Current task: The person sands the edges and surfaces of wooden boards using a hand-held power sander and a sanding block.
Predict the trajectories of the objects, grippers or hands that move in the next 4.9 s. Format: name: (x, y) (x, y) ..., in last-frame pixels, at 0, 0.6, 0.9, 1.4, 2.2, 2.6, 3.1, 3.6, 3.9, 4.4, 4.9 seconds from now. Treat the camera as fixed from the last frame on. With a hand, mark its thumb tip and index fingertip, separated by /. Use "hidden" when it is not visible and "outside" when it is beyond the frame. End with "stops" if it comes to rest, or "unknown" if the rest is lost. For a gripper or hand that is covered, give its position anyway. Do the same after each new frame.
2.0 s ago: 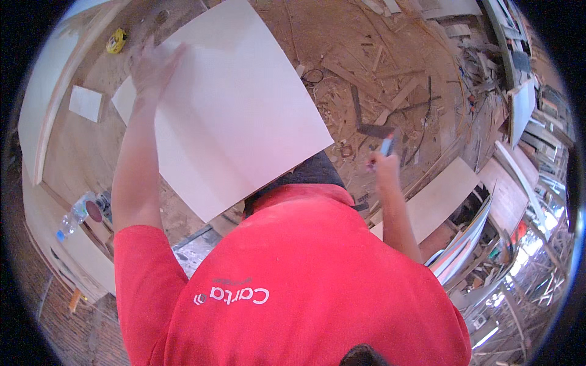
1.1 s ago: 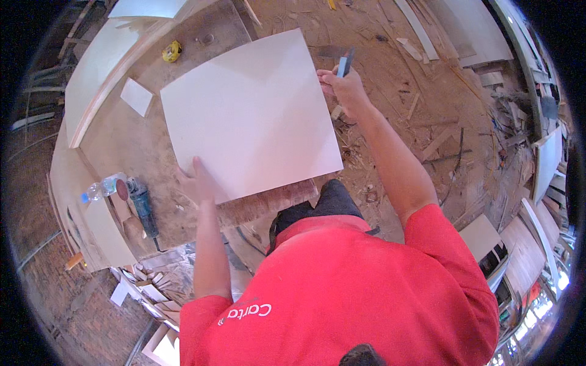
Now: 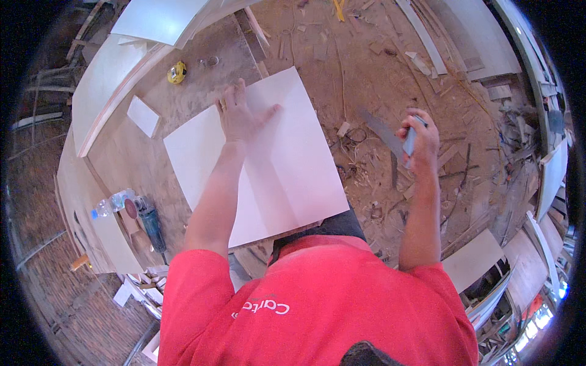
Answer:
blue-handled hand saw: (396, 144) (318, 84) (309, 85) (306, 88) (316, 105) (312, 112) (314, 118) (317, 131) (322, 138) (332, 152) (335, 171)
left hand: (276, 106)/(241, 80) (285, 154)/(255, 119) stops
right hand: (411, 115)/(407, 113) (332, 56)/(333, 68) (314, 58)/(318, 71) (308, 62)/(316, 74) (321, 79)/(328, 94) (318, 78)/(323, 93) (318, 89)/(325, 104) (328, 101)/(333, 119) (329, 114)/(335, 130) (341, 127)/(345, 146) (346, 144)/(349, 163)

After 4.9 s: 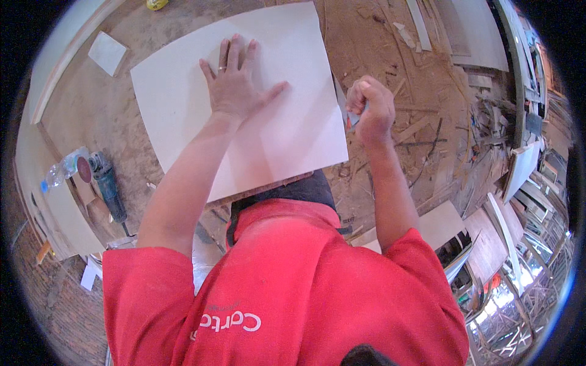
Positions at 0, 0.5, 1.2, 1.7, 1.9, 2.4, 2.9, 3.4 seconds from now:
large white square board: (240, 97) (246, 94) (229, 82) (224, 85) (215, 88) (215, 95) (219, 94) (222, 94)
blue-handled hand saw: (346, 110) (386, 109) (316, 124) (330, 87) (319, 89) (321, 107) (327, 121) (329, 130)
left hand: (280, 80)/(252, 37) (272, 80)/(245, 38) (276, 111)/(246, 82) (293, 109)/(262, 68) (293, 110)/(260, 70) (295, 110)/(261, 68) (293, 109)/(260, 68) (290, 108)/(260, 68)
right hand: (364, 82)/(363, 103) (375, 115)/(372, 122) (317, 123)/(318, 118) (356, 71)/(340, 75) (337, 72)/(325, 78) (337, 78)/(328, 85) (342, 94)/(332, 102) (340, 111)/(332, 115)

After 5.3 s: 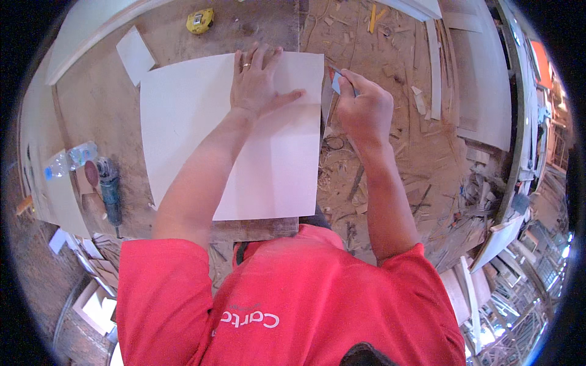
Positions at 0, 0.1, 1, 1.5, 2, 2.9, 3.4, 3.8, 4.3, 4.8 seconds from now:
large white square board: (233, 135) (235, 134) (234, 133) (234, 133) (235, 136) (235, 138) (227, 133) (230, 122) (235, 125) (244, 126)
blue-handled hand saw: (331, 90) (330, 89) (326, 74) (328, 63) (330, 65) (360, 185) (322, 186) (352, 161) (337, 154) (344, 146)
left hand: (301, 92)/(279, 48) (303, 92)/(281, 47) (303, 91)/(280, 46) (303, 93)/(282, 48) (303, 96)/(282, 52) (212, 97)/(175, 78) (159, 162)/(140, 162) (177, 169)/(163, 170) (162, 155)/(138, 149) (187, 151)/(153, 143)
right hand: (341, 77)/(343, 72) (340, 76)/(342, 70) (338, 67)/(338, 61) (339, 57)/(341, 52) (334, 55)/(336, 50) (349, 198)/(354, 199) (301, 205)/(309, 201) (331, 166)/(339, 163) (314, 161)/(324, 164) (333, 154)/(336, 153)

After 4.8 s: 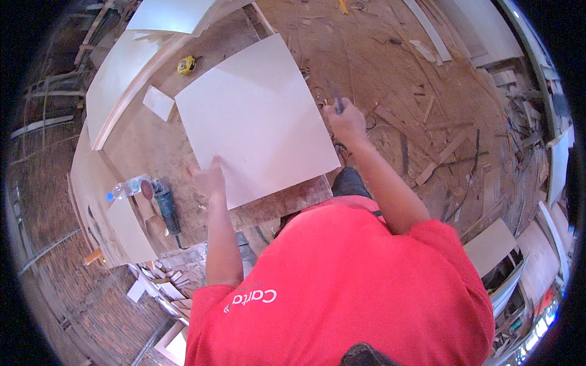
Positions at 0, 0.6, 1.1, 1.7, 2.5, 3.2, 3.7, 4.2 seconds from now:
blue-handled hand saw: (336, 98) (375, 90) (310, 69) (301, 67) (302, 83) (304, 97) (312, 107) (314, 114)
left hand: (217, 154)/(189, 157) (290, 119)/(266, 90) (291, 118)/(267, 90) unknown
right hand: (328, 108)/(336, 109) (385, 78)/(388, 77) (319, 28)/(317, 36) (301, 34)/(304, 46) (300, 52)/(305, 65) (306, 64)/(311, 83) (312, 73)/(315, 91) (316, 85)/(320, 104)

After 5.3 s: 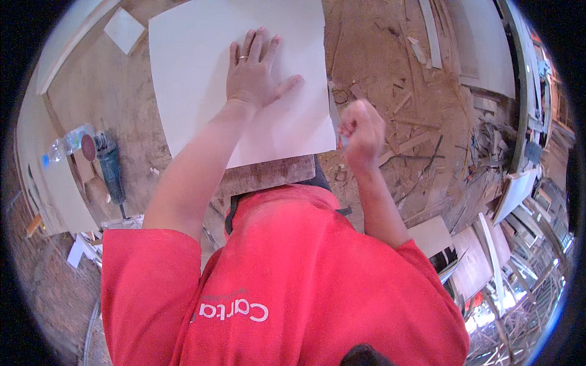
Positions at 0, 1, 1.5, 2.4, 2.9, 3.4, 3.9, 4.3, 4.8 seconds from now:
large white square board: (242, 73) (244, 83) (257, 73) (242, 68) stops
blue-handled hand saw: (336, 126) (361, 131) (364, 142) (370, 82) (334, 68) (336, 65) (332, 56) (328, 41) (328, 30)
left hand: (297, 78)/(277, 37) (294, 76)/(276, 37) (282, 77)/(269, 38) (287, 57)/(260, 26) (291, 56)/(264, 25) (291, 56)/(264, 24) (291, 58)/(265, 26) (291, 58)/(265, 27) (293, 63)/(269, 29)
right hand: (360, 107)/(352, 129) (353, 135)/(351, 146) (329, 151)/(332, 136) (378, 74)/(380, 60) (344, 65)/(351, 59) (342, 66)/(343, 51) (336, 52)/(337, 41) (333, 35)/(332, 27) (331, 23)/(333, 14)

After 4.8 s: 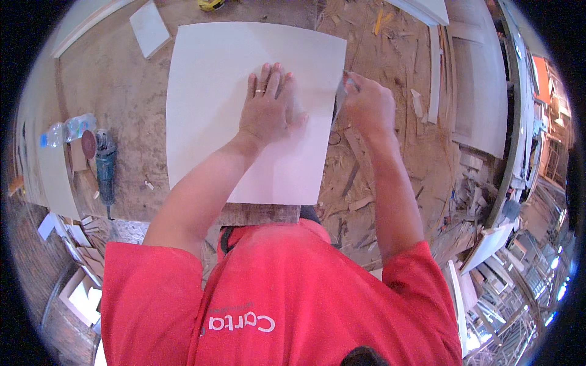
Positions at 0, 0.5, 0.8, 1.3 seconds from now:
blue-handled hand saw: (342, 92) (346, 92) (346, 86) (343, 67)
right hand: (347, 88)/(351, 77) (350, 83)/(353, 75) (350, 79)/(351, 69) (352, 60)/(357, 56)

